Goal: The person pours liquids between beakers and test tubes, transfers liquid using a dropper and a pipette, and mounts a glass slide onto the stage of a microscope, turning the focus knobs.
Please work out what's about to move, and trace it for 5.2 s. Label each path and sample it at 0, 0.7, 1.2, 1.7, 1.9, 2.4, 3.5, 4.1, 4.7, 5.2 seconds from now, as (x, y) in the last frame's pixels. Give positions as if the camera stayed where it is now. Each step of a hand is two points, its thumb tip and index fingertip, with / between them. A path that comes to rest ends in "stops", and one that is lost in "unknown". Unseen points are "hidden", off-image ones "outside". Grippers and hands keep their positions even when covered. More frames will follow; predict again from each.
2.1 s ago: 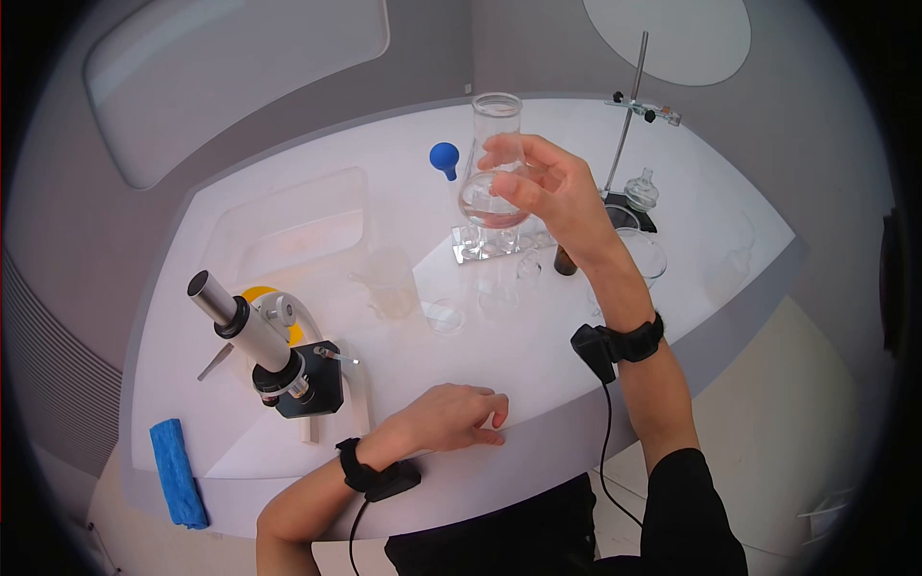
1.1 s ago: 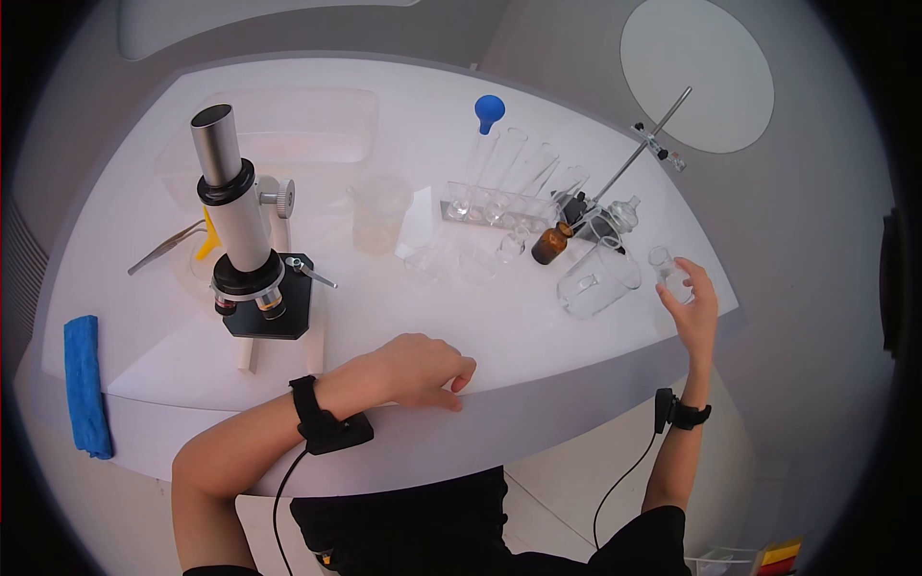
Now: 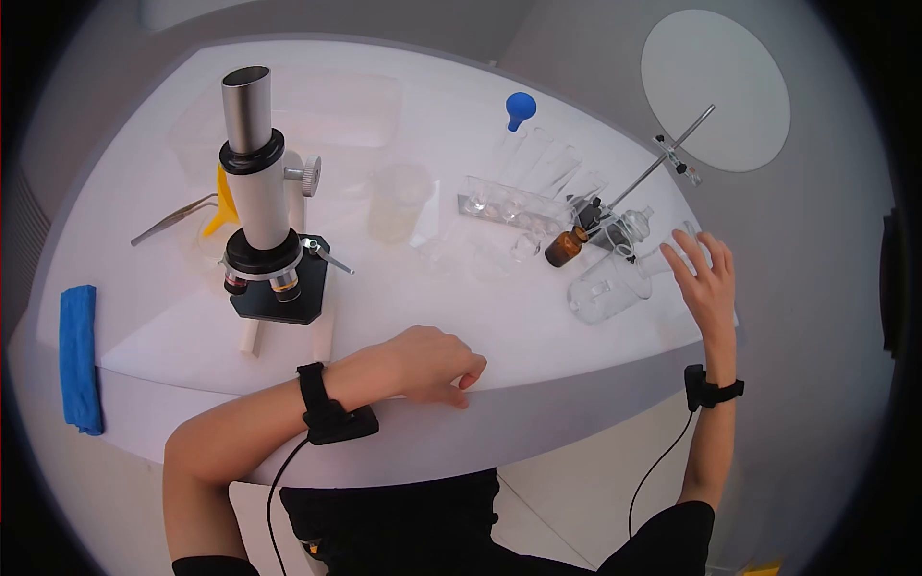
clear glass conical flask: (668, 255) (672, 254) (675, 251) (670, 260) (672, 258) (680, 258) (689, 260) (652, 282) (643, 282) (643, 282)
right hand: (691, 266)/(673, 246) (693, 267)/(681, 245) (695, 265)/(682, 245) (692, 269)/(679, 252) (697, 269)/(683, 252) (696, 274)/(685, 255) (677, 272)/(694, 251) (645, 284)/(651, 277) (660, 293)/(659, 289) (657, 281)/(622, 271)

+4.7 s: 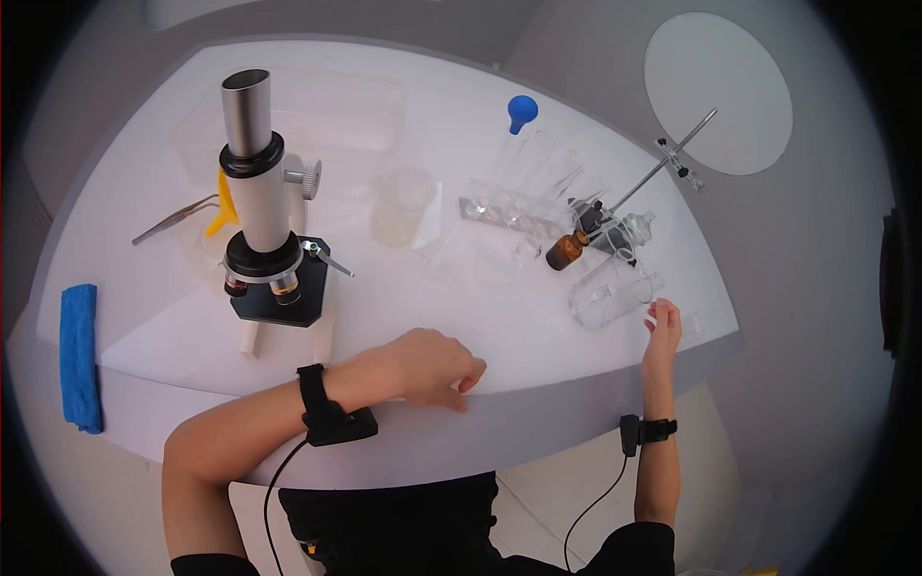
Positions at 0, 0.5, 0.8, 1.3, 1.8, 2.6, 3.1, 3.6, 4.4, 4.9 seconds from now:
glass measuring jug with handle: (608, 294) (607, 293) (594, 293) (531, 313) (486, 307) (483, 298) (471, 298) (451, 296) (445, 296) (443, 295)
amber glass bottle: (566, 251) (566, 251) (566, 251) (566, 251) (566, 251) (566, 256) (549, 285) stops
clear plastic dropper: hidden hidden hidden (612, 234) (612, 234) (600, 236) (583, 264) (585, 272) stops
left hand: (462, 406)/(456, 386) (463, 409)/(459, 385) (500, 372)/(479, 345) (492, 357)/(472, 354) (455, 321)/(443, 329) (425, 317)/(435, 331) (420, 316)/(422, 329) (409, 310)/(401, 334) stops
right hand: (658, 301)/(657, 298) (656, 291)/(620, 279) (640, 295)/(606, 285) (575, 316)/(544, 304) (595, 265)/(601, 252) (560, 258)/(565, 239) (539, 297)/(541, 261) (614, 261)/(584, 242) (600, 260)/(574, 252) (591, 265)/(579, 253)

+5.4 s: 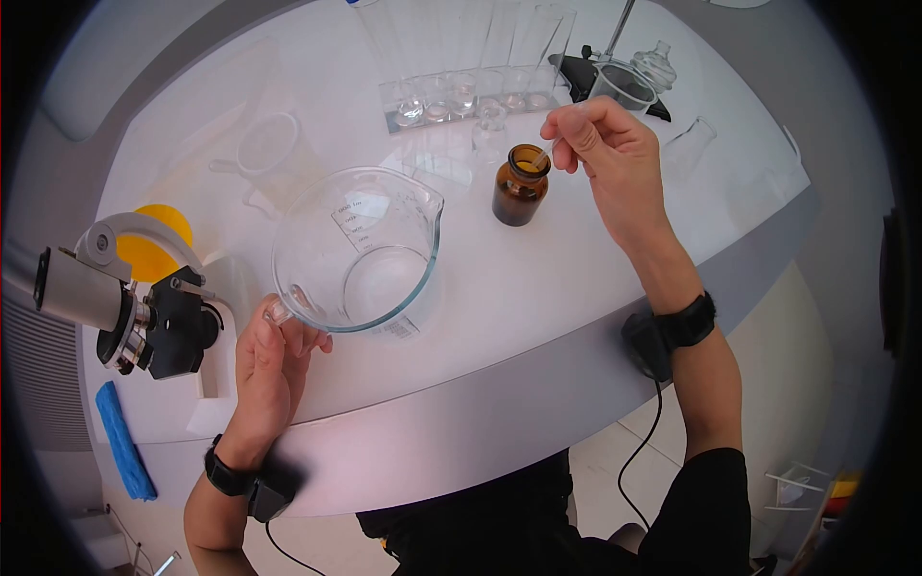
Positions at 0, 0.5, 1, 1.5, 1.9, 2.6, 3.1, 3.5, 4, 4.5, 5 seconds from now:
amber glass bottle: (520, 187) (520, 187) (520, 187) (520, 187) (520, 187) (520, 187) (520, 187) (513, 195) (473, 233) stops
clear plastic dropper: (550, 148) (556, 142) (584, 119) (534, 43) (365, 61) (414, 61) (565, 120) (543, 132) (493, 165) (506, 180) (504, 188)
left hand: (254, 319)/(295, 342) (254, 320)/(296, 343) (261, 327)/(306, 338) (270, 328)/(312, 306) (274, 334)/(320, 319) (273, 340)/(317, 323) (270, 339)/(313, 321) (267, 347)/(311, 325) (261, 338)/(310, 315) stops
right hand: (567, 116)/(553, 129) (572, 110)/(551, 116) (640, 75)/(606, 74) outside outside outside (607, 70)/(585, 75) (519, 202)/(509, 159) (488, 198)/(469, 156) (524, 164)/(487, 156) (516, 172)/(497, 166)

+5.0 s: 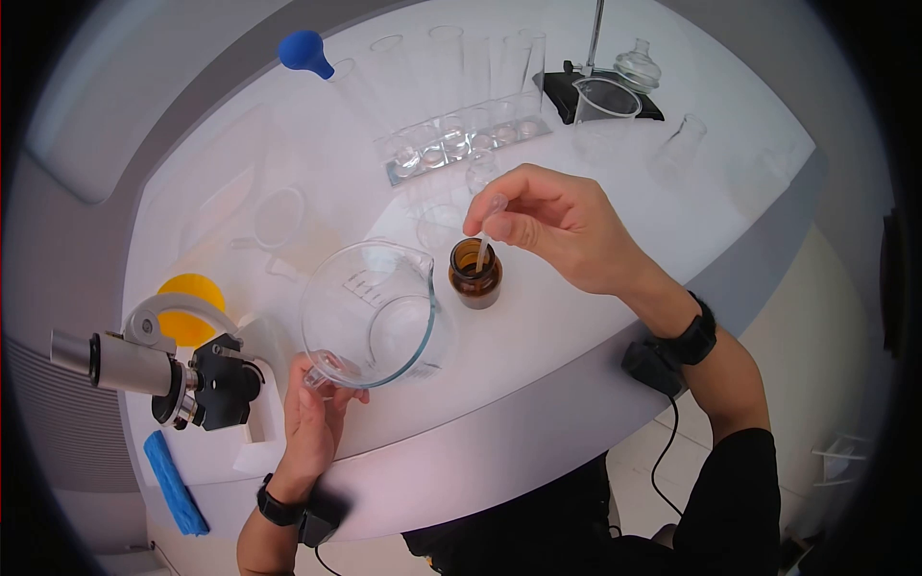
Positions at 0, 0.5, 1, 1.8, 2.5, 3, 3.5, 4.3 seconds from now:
clear plastic dropper: (486, 240) (489, 241) (491, 242) (492, 229) (464, 154) (347, 218) (402, 174) (482, 118)
right hand: (492, 226)/(477, 220) (494, 218)/(479, 222) (495, 215)/(480, 219) (510, 182)/(493, 185) (554, 0)/(480, 31) (348, 32)/(328, 90) unknown

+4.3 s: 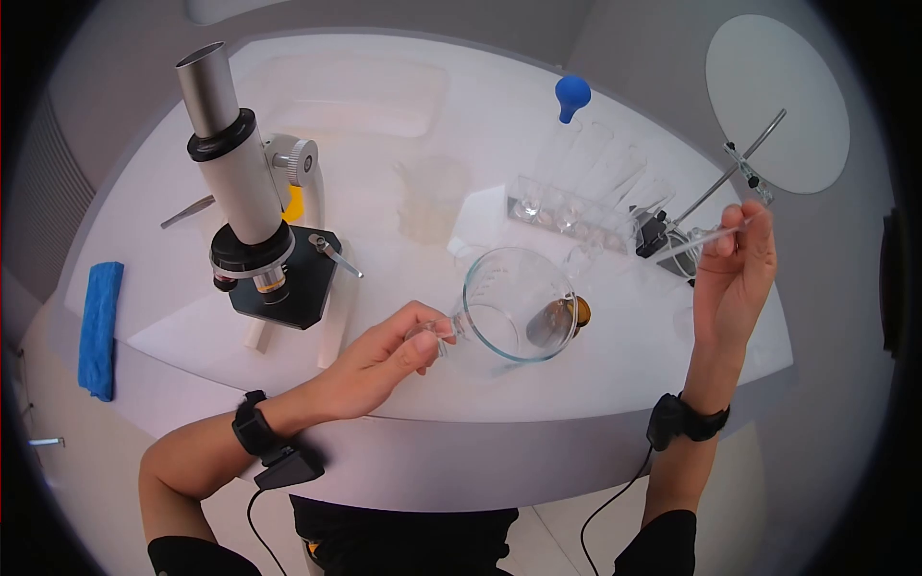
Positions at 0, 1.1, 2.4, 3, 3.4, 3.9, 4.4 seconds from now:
clear plastic dropper: (686, 246) (624, 288) (609, 291) (609, 291) (610, 291) (609, 290) (670, 275)
right hand: (767, 225)/(740, 207) (646, 272)/(633, 264) (624, 279)/(608, 271) (623, 281)/(609, 277) (626, 277)/(611, 270) (623, 277)/(609, 271) (734, 255)/(706, 241)

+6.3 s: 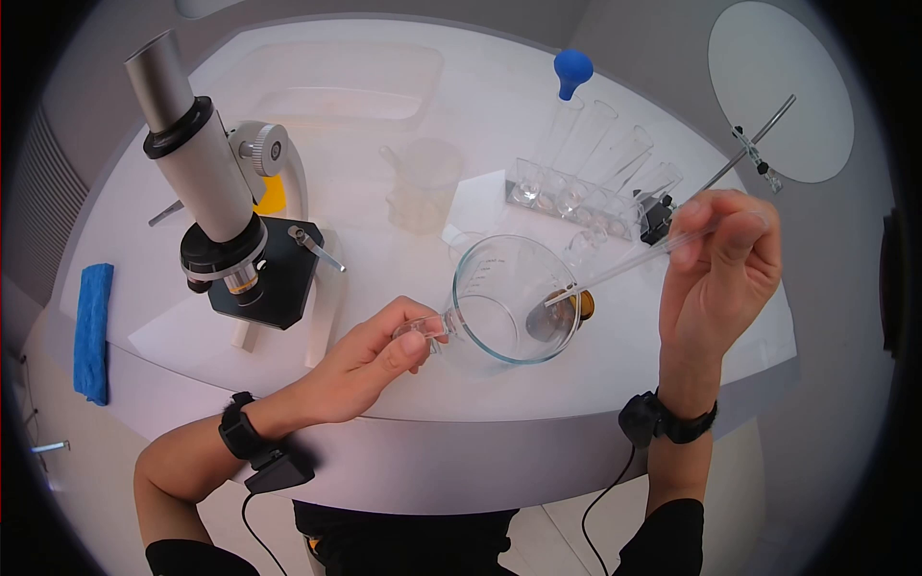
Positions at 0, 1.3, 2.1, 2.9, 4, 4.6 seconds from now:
glass measuring jug with handle: (511, 302) (509, 305) (505, 309) (502, 311) (504, 308) (511, 321)
amber glass bottle: (559, 314) (559, 314) (593, 300) (624, 251) (635, 255) (635, 255)
clear plastic dropper: (640, 259) (598, 270) (616, 261) (657, 214) stops
left hand: (418, 336)/(442, 336) (415, 341)/(439, 340) (414, 345)/(437, 342) (409, 347)/(431, 341) (416, 317)/(432, 332) (438, 309)/(412, 343)
right hand: (751, 225)/(710, 206) (611, 257)/(601, 240) (608, 319)/(605, 288) (633, 252)/(645, 243) (797, 320)/(802, 334) (752, 363)/(761, 353)

